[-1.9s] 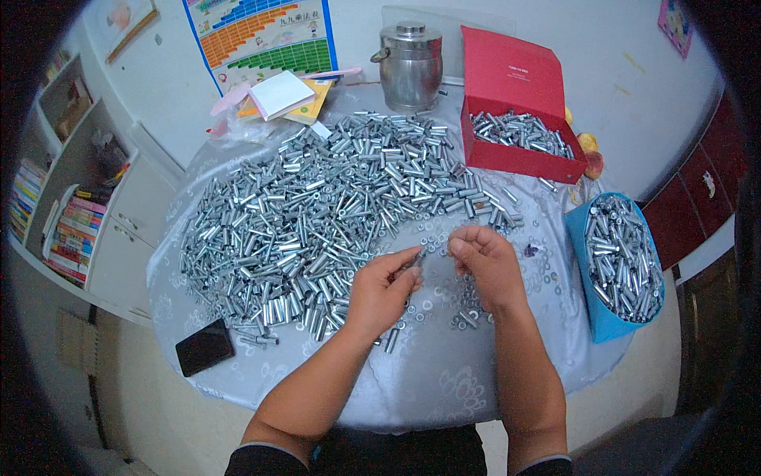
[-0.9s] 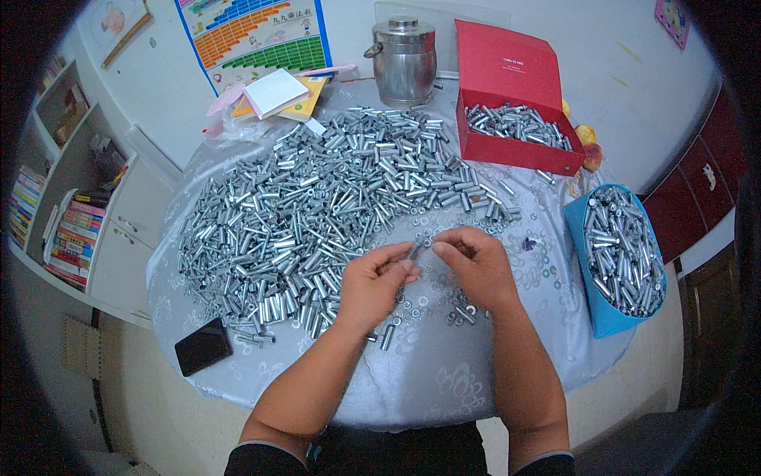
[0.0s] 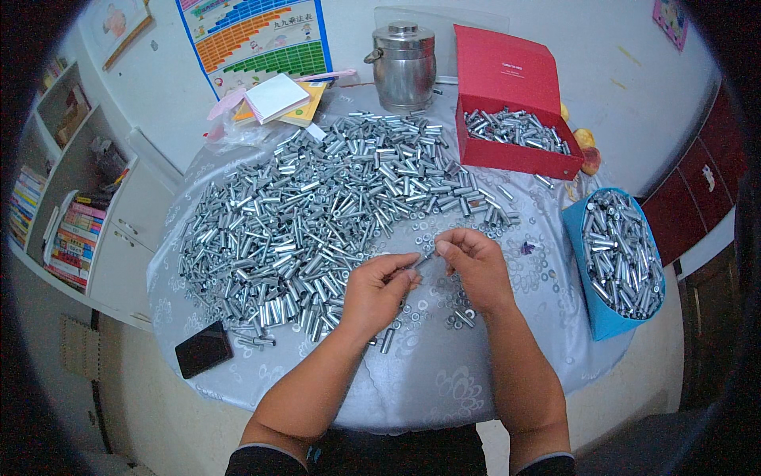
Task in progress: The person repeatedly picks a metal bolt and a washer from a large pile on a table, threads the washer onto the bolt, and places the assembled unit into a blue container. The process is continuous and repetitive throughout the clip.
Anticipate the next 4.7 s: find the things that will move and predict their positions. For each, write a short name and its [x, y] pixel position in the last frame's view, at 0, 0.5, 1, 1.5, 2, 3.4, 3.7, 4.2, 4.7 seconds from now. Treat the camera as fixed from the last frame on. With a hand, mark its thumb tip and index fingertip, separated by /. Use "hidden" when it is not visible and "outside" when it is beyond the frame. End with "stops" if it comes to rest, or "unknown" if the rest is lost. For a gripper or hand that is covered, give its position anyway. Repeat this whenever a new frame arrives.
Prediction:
silver sleeved expansion bolt: [423, 257] [419, 258] [401, 244] [422, 255] stops
small hex nut: hidden hidden hidden [444, 242] [437, 254] stops
left hand: [410, 274]/[415, 259] [409, 273]/[415, 259] [397, 257]/[396, 244] [408, 271]/[411, 258] [409, 275]/[414, 260] [407, 261]/[411, 256] stops
right hand: [440, 244]/[436, 245] [437, 251]/[434, 251] [439, 260]/[444, 247] [446, 248]/[445, 240] [440, 257]/[439, 251] [443, 252]/[444, 255] [440, 253]/[443, 261] [441, 251]/[441, 255] [438, 250]/[438, 256]

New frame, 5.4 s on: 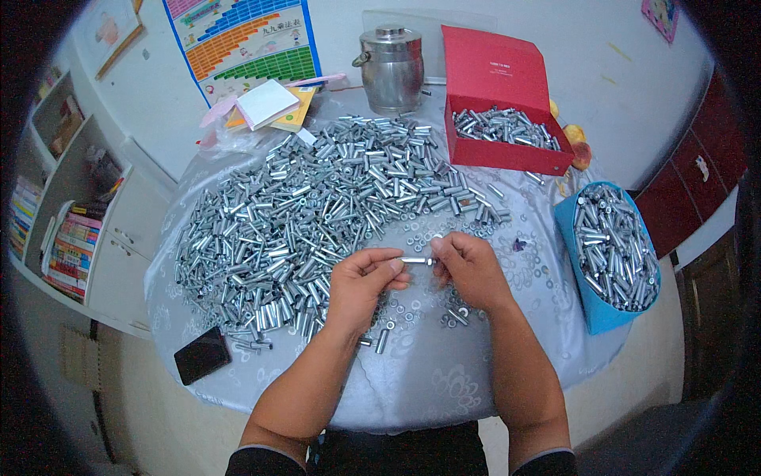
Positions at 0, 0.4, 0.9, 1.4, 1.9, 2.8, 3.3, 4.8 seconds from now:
silver sleeved expansion bolt: [413, 259] [411, 257] [420, 254] [493, 311] [580, 315] hidden hidden hidden
small hex nut: [429, 261] [425, 256] [438, 255] [506, 315] hidden hidden hidden hidden
left hand: [397, 263]/[400, 253] [400, 265]/[400, 254] [403, 262]/[409, 252] [474, 305]/[487, 299] [572, 312]/[577, 302] [616, 265]/[626, 237] [619, 239]/[618, 207] [538, 257]/[537, 250]
right hand: [429, 252]/[430, 257] [428, 255]/[430, 258] [434, 265]/[436, 250] [507, 320]/[514, 302] [587, 326]/[586, 316] [635, 279]/[639, 274] [628, 272]/[646, 255] [602, 268]/[626, 237]

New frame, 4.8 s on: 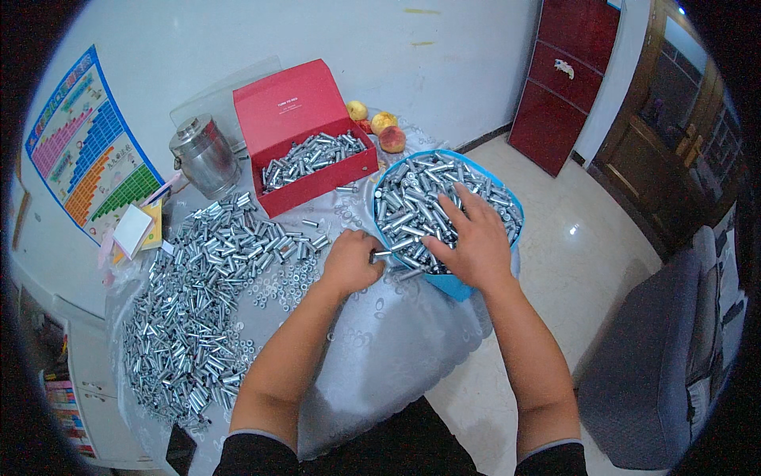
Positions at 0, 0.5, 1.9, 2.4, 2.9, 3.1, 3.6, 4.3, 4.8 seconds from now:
assembled expansion bolt: [382, 253] [385, 272] hidden hidden hidden hidden hidden hidden hidden
left hand: [376, 258]/[374, 251] [380, 275]/[372, 270] [381, 240]/[379, 234] [394, 194]/[393, 192] [383, 186]/[384, 185] [383, 180]/[383, 178] [436, 170]/[433, 155] [422, 204]/[419, 192] [326, 279]/[322, 267]
right hand: [430, 241]/[446, 197] [404, 313]/[413, 295] [469, 218]/[479, 208] [417, 252]/[416, 243] [417, 251]/[414, 245] [417, 244]/[414, 236] [482, 192]/[488, 184] [461, 198]/[466, 190] [376, 225]/[379, 214]

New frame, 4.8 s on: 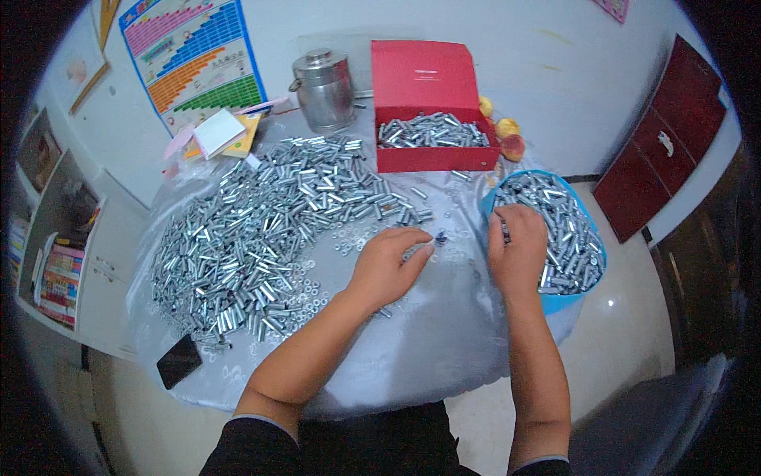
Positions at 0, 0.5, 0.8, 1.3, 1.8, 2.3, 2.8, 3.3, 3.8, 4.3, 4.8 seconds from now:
silver threaded bolt: hidden hidden hidden hidden [346, 244] [344, 240] [351, 245] [351, 246] [332, 269] [325, 281] [315, 276]
silver metal sleeve: hidden hidden hidden hidden hidden hidden hidden [323, 257] [326, 270] [326, 283] [315, 277]
left hand: [430, 252]/[428, 239] [336, 261]/[337, 251] [298, 254]/[298, 249] [293, 252]/[293, 248] [309, 223]/[314, 211] [310, 214]/[311, 211] [305, 208]/[306, 202] [319, 269]/[322, 256] [311, 267]/[320, 262] [316, 265]/[329, 259] [307, 262]/[323, 251]
right hand: [495, 221]/[501, 212] [381, 226]/[385, 218] [343, 231]/[347, 225] [327, 247]/[334, 239] [350, 256]/[357, 252] [349, 252]/[355, 249] [360, 255]/[363, 252] [370, 242]/[367, 237] [340, 270]/[337, 265] [334, 272]/[334, 265] [318, 285]/[316, 268]

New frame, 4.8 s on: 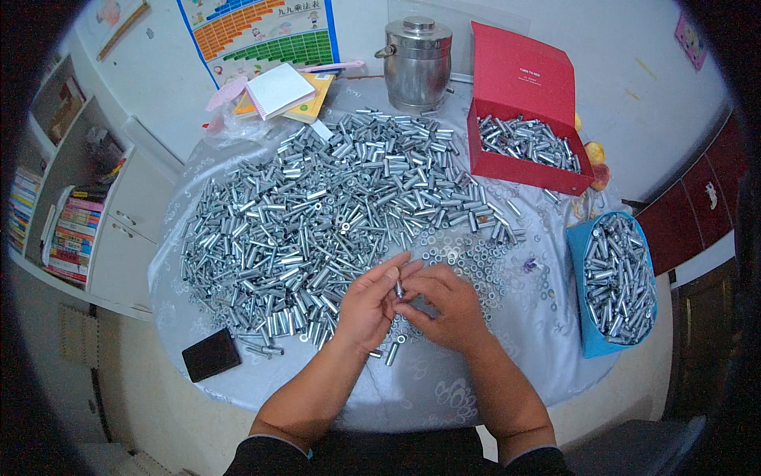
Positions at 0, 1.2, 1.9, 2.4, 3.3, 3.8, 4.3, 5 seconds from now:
silver threaded bolt: [400, 288] [412, 268] [413, 267] [414, 269] [415, 273] [415, 274] [394, 256] [397, 256]
silver metal sleeve: [400, 289] [411, 268] [411, 267] [412, 269] [413, 273] [413, 274] [392, 257] [395, 257]
small metal washer: hidden hidden [445, 240] [432, 267] [428, 270] [427, 269] [404, 251] [406, 252]
left hand: [391, 270]/[407, 256] [396, 274]/[403, 267] [394, 271]/[402, 263] [394, 272]/[403, 266] [392, 275]/[407, 274] [391, 276]/[406, 273] [371, 264]/[382, 257] [373, 264]/[384, 258]
right hand: [405, 301]/[408, 284] [463, 246]/[467, 240] [446, 246]/[450, 241] [438, 265]/[435, 262] [436, 269]/[429, 264] [435, 272]/[431, 262] [474, 258]/[475, 250] [443, 251]/[445, 245]

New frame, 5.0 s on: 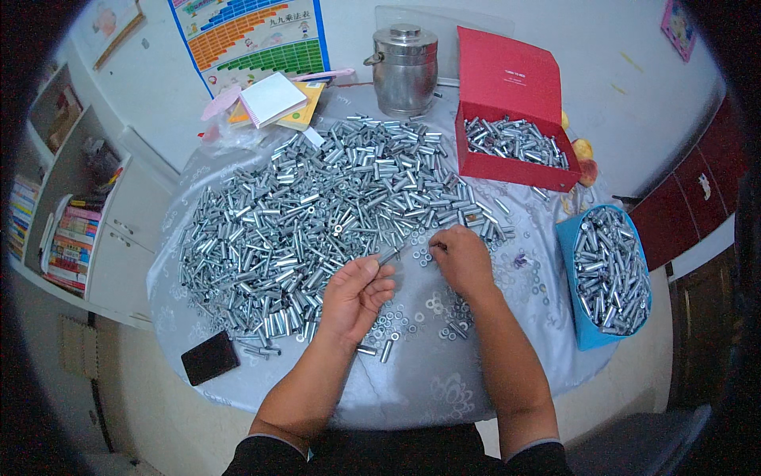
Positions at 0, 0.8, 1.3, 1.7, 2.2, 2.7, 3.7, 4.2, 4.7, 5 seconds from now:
silver threaded bolt: [389, 256] [402, 267] [396, 266] [390, 261] [400, 264] [411, 270] [416, 279] stops
silver metal sleeve: [386, 257] [400, 267] [395, 266] [389, 261] [398, 266] [408, 271] [415, 279] stops
left hand: [366, 264]/[376, 258] [378, 271]/[391, 267] [374, 270]/[387, 269] [367, 267]/[379, 263] [378, 270]/[388, 266] [389, 272]/[399, 270] [399, 281]/[406, 275] [398, 281]/[405, 274] [401, 284]/[407, 273] [404, 287]/[407, 274]
right hand: [435, 250]/[436, 245] [424, 253]/[421, 257] [415, 264]/[413, 255] [431, 268]/[435, 258] [429, 270]/[432, 260] [433, 273]/[430, 258] [439, 274]/[435, 276] [433, 278]/[431, 275] stops

